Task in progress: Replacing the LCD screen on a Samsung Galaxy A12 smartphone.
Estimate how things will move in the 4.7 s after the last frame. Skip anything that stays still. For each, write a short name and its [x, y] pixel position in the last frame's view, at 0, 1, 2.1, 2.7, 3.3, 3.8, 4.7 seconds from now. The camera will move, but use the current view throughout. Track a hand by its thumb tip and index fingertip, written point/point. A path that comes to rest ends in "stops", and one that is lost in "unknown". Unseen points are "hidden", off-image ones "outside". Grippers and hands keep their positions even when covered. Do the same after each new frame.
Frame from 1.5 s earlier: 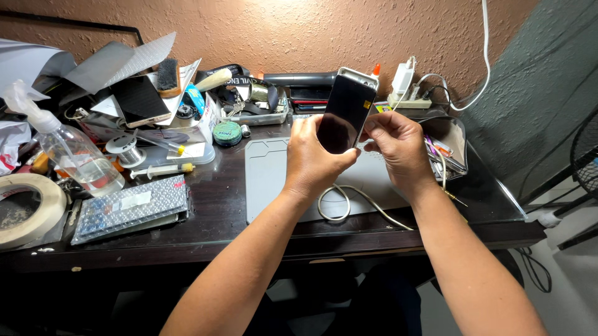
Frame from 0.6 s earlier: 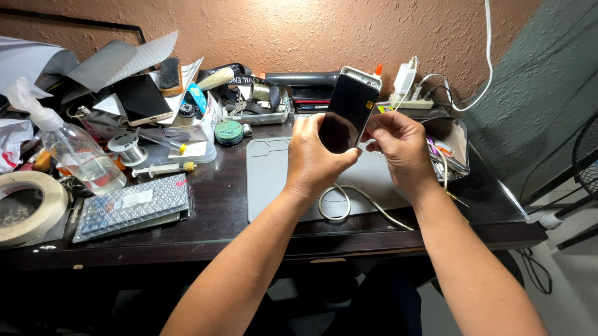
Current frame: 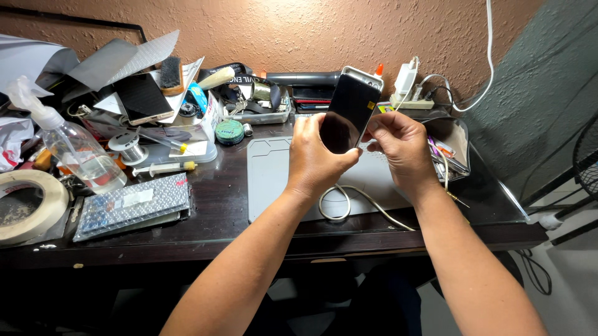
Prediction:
left hand: [357, 150]/[328, 114] [357, 148]/[327, 109] [363, 152]/[332, 111] [349, 146]/[318, 108] [344, 139]/[314, 102] [352, 143]/[322, 104] [361, 150]/[330, 111]
right hand: [368, 123]/[368, 124] [370, 123]/[371, 125] [376, 122]/[374, 127] [366, 126]/[359, 123] [380, 120]/[370, 115] [378, 118]/[366, 121] [384, 121]/[366, 121]

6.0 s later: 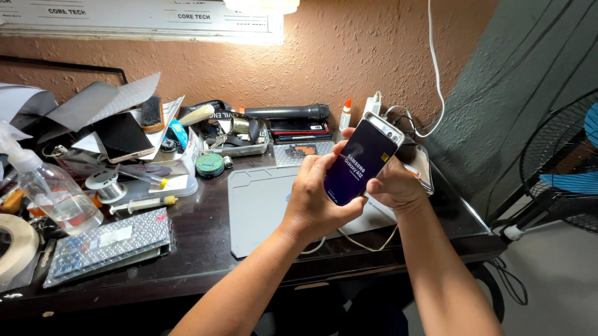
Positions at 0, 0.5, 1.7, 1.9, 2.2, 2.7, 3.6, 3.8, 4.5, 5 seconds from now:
Samsung smartphone with loose LCD screen: [363, 160] [373, 162] [337, 139] [332, 137] [334, 140] [332, 139] [323, 138] [325, 141] [324, 138] [326, 133]
left hand: [362, 199]/[337, 155] [367, 207]/[342, 150] [335, 181]/[304, 150] [334, 178]/[299, 149] [334, 178]/[301, 149] [334, 176]/[299, 147] [330, 179]/[296, 150] [332, 184]/[298, 150] [328, 182]/[297, 146] [329, 181]/[293, 145]
right hand: [366, 195]/[346, 133] [379, 195]/[357, 132] [374, 135]/[356, 142] [357, 149]/[347, 142] [345, 158]/[333, 157] [346, 156]/[333, 153] [327, 161]/[325, 136] [328, 160]/[327, 136] [328, 159]/[328, 132] [330, 155]/[330, 128]

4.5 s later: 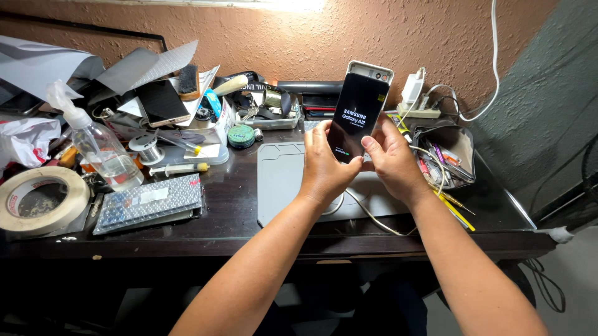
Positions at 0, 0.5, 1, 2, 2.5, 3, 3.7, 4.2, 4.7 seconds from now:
Samsung smartphone with loose LCD screen: [360, 113] [363, 108] [362, 106] [357, 107] [352, 110] [357, 112] [357, 113] [339, 119] [313, 129]
left hand: [360, 160]/[331, 120] [362, 158]/[327, 119] [366, 154]/[328, 114] [368, 155]/[333, 121] [367, 155]/[334, 129] [365, 155]/[333, 124] [370, 155]/[341, 130] [357, 161]/[324, 132] [325, 175]/[322, 142]
right hand: [362, 135]/[365, 107] [365, 131]/[368, 102] [371, 137]/[373, 115] [366, 135]/[366, 109] [365, 137]/[362, 114] [362, 135]/[356, 120] [371, 135]/[359, 124] [358, 141]/[344, 128] [351, 167]/[347, 165]

